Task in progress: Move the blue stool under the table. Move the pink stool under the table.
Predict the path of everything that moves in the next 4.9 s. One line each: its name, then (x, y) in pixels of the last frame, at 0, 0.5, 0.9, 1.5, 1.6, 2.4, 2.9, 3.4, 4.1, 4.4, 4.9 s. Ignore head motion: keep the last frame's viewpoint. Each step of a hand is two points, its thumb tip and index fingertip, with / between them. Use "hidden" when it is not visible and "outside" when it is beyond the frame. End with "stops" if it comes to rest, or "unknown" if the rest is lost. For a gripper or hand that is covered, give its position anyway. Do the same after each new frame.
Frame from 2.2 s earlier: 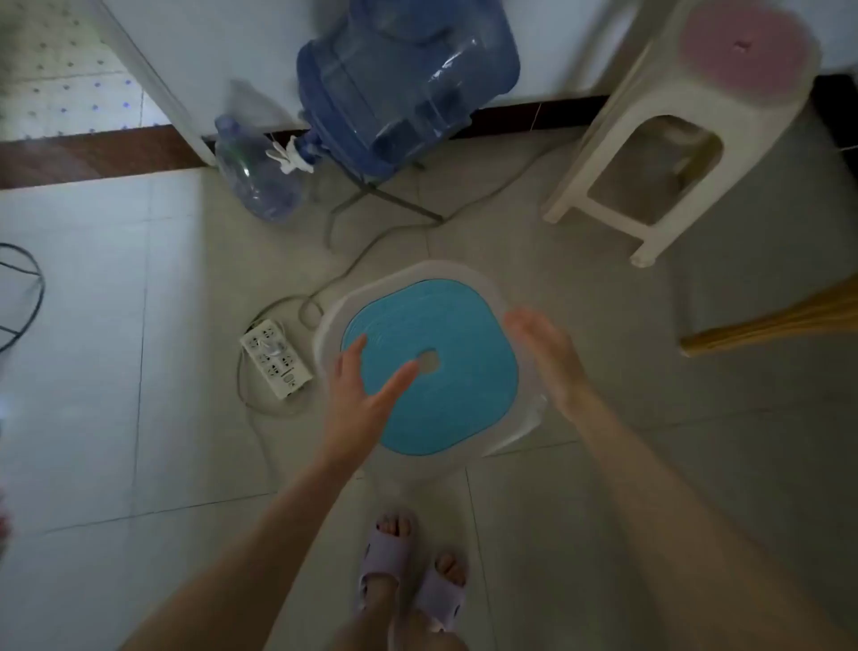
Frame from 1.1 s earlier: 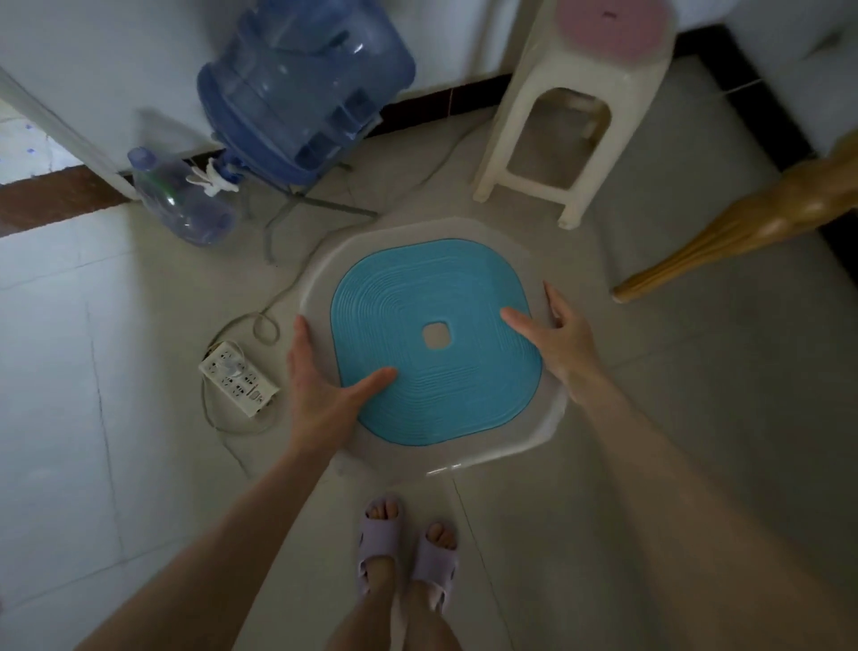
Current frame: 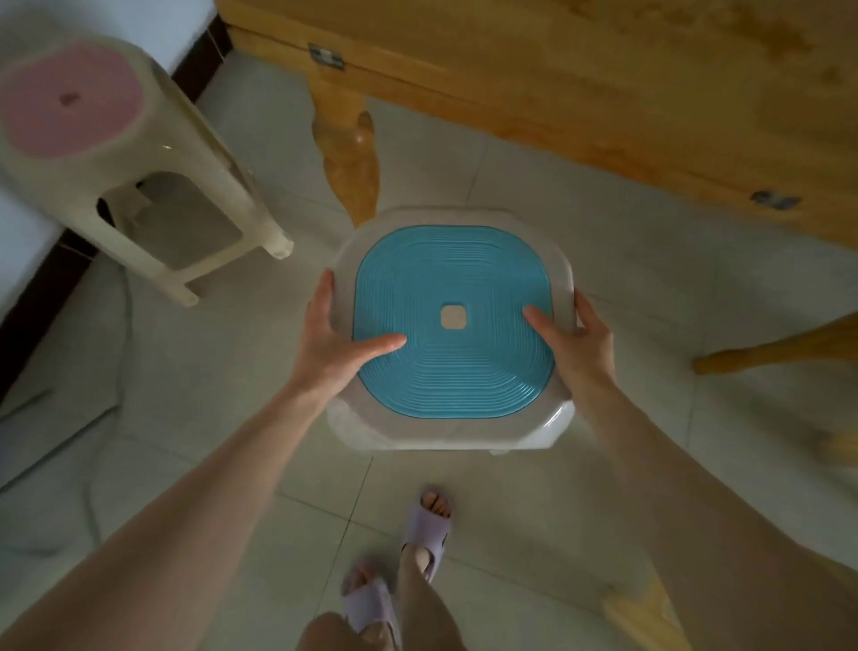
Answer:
blue-topped gray plastic stool: (453, 317) (485, 258) (489, 223) (494, 222) (494, 219) (497, 203) (499, 195) (489, 211) stops
left hand: (403, 337)/(328, 267) (452, 259)/(402, 205) (455, 221)/(416, 168) (460, 220)/(423, 171) (457, 228)/(416, 187) (454, 240)/(412, 224) (456, 229)/(413, 216) (434, 237)/(393, 220) (187, 194)/(143, 184) outside outside
right hand: (524, 306)/(561, 283) (541, 261)/(568, 252) (542, 228)/(561, 226) (543, 226)/(579, 225) (538, 234)/(584, 237) (517, 257)/(569, 270) (518, 250)/(568, 263) (504, 251)/(552, 256) (285, 172)/(336, 185) (115, 129)/(172, 145) (23, 66)/(78, 97)

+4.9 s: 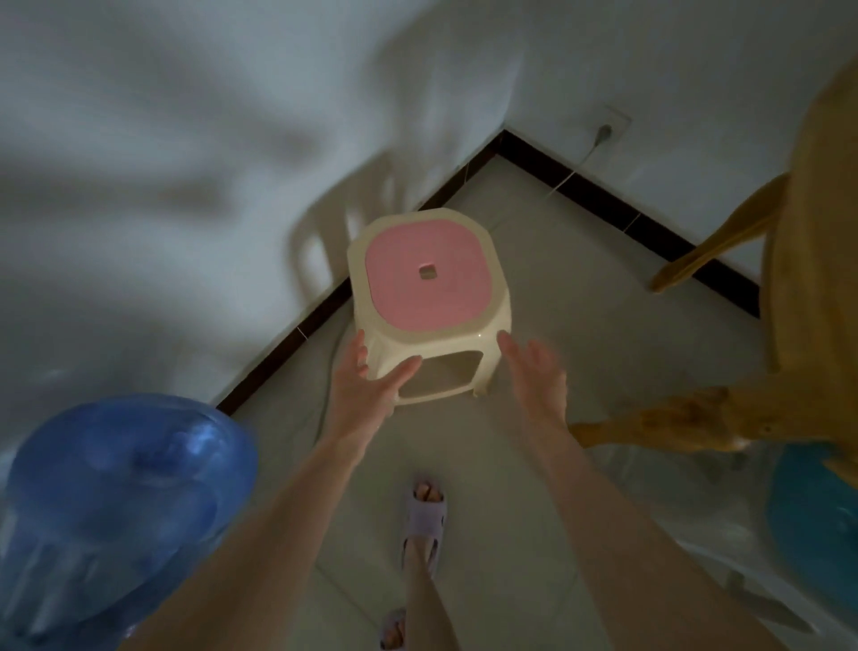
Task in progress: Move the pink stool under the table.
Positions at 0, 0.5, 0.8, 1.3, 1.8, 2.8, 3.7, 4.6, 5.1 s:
pink-topped cream plastic stool: (428, 273) (428, 273) (428, 284) (430, 287) (467, 268) (553, 208) (642, 204) (678, 235) (689, 250)
left hand: (418, 359)/(371, 323) (417, 278)/(381, 256) (408, 284)/(363, 263) (405, 288)/(371, 264) (434, 256)/(405, 227) (527, 173)/(508, 141) (622, 148)/(624, 133) (678, 176)/(701, 180) (694, 197)/(717, 202)
right hand: (504, 332)/(512, 346) (473, 251)/(492, 271) (466, 254)/(498, 260) (471, 266)/(483, 264) (519, 245)/(532, 255) (611, 189)/(619, 218) (674, 209)/(673, 225) (673, 244)/(672, 254) (681, 257)/(675, 271)

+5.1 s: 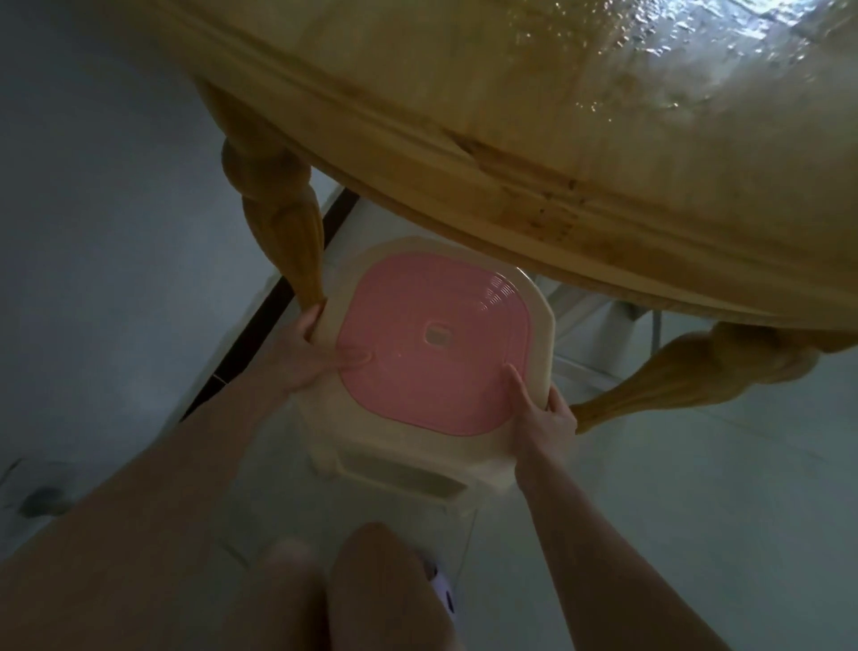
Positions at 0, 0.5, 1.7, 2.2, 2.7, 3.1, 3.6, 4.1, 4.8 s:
pink-topped cream plastic stool: (437, 336) (438, 335) (430, 316) (435, 366) (435, 366) (435, 366) hidden hidden hidden
left hand: (375, 345)/(337, 294) (374, 344)/(317, 306) (369, 346)/(300, 313) (216, 335)/(112, 276) unknown
right hand: (505, 363)/(518, 366) (495, 373)/(539, 381) (466, 375)/(534, 379) (405, 348)/(455, 319) unknown

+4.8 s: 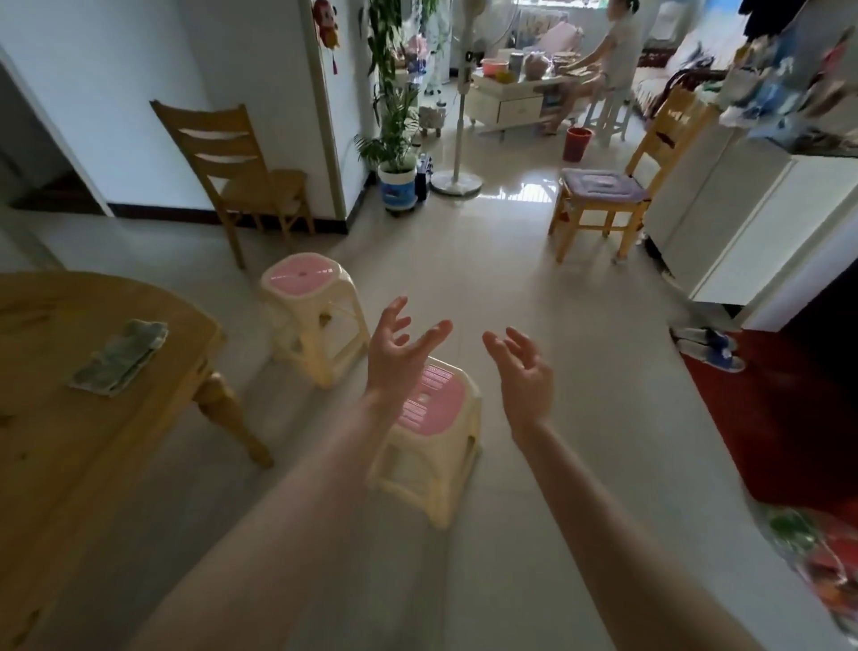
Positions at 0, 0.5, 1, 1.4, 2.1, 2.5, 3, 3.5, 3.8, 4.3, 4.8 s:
pink-topped cream plastic stool: (425, 400) (425, 400) (425, 400) (421, 401) (397, 398) (343, 405) (280, 467) (221, 533) (203, 539) (187, 537) (183, 536)
left hand: (451, 318)/(410, 293) (420, 309)/(392, 304) (408, 358)/(382, 357) (400, 382)/(373, 377) (366, 383)/(342, 396) (313, 405)/(295, 420) (255, 491)/(240, 514) (196, 574)/(180, 611) (181, 584)/(164, 616) (169, 581)/(153, 618) (189, 568)/(165, 607)
right hand: (487, 334)/(504, 326) (452, 330)/(464, 331) (439, 365)/(466, 372) (437, 389)/(473, 388) (416, 384)/(443, 364) (362, 383)/(376, 353) (291, 432)/(289, 396) (222, 496)/(210, 458) (205, 504)/(191, 467) (189, 503)/(176, 470) (200, 509)/(202, 464)

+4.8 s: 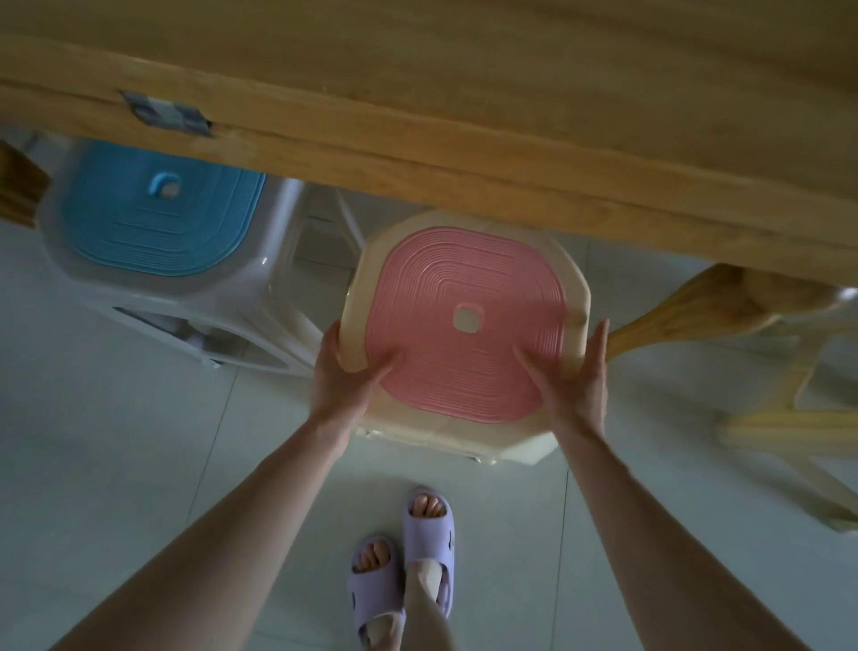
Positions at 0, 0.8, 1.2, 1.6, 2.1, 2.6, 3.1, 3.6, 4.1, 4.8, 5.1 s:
pink-topped cream plastic stool: (466, 318) (472, 290) (471, 269) (472, 253) (471, 250) (475, 245) (471, 242) (468, 368) stops
left hand: (408, 352)/(364, 321) (414, 354)/(348, 309) (411, 330)/(347, 292) (411, 316)/(351, 276) (407, 315)/(353, 277) (410, 310)/(369, 277) (414, 315)/(348, 276) (495, 371)/(411, 302) outside outside outside
right hand: (509, 348)/(600, 314) (506, 366)/(592, 356) (506, 338)/(591, 331) (509, 321)/(591, 316) (510, 320)/(590, 315) (515, 313)/(594, 307) (518, 320)/(596, 311) (641, 382)/(687, 366) outside outside outside

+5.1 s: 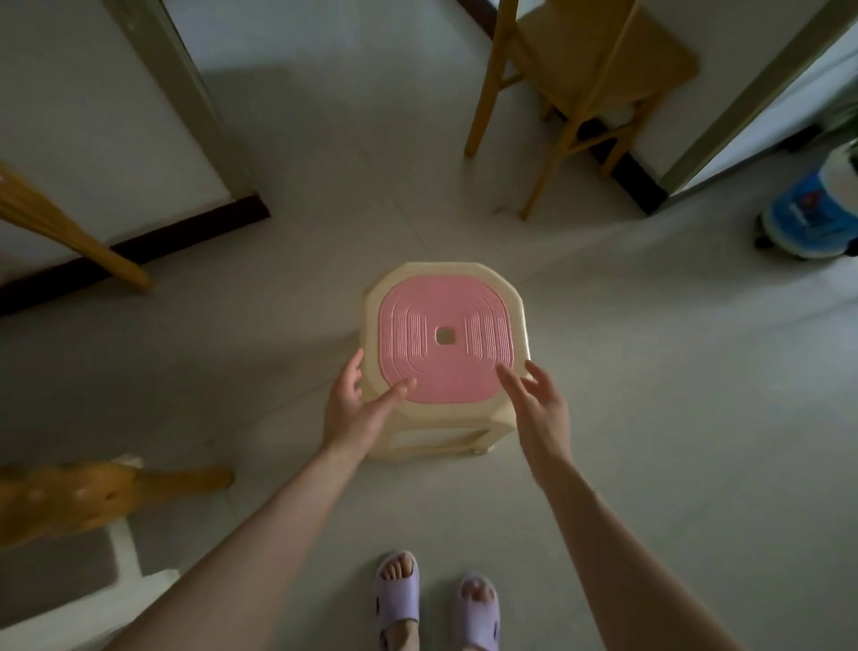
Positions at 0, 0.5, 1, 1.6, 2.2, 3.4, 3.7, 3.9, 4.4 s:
pink-topped cream plastic stool: (445, 336) (442, 344) (442, 348) (369, 307) (249, 288) (155, 315) (155, 316) (152, 313) (142, 309)
left hand: (414, 380)/(364, 346) (416, 349)/(355, 340) (418, 355)/(378, 344) (335, 328)/(294, 325) (202, 303)/(172, 326) (145, 310)/(132, 361) (145, 308)/(133, 359) (146, 287)/(139, 360) (161, 285)/(148, 357)
right hand: (501, 367)/(522, 354) (492, 342)/(528, 326) (487, 346)/(506, 329) (412, 277)/(425, 248) (252, 228)/(261, 205) (129, 241)/(118, 228) (131, 243)/(119, 231) (125, 243)/(138, 221) (140, 241)/(156, 219)

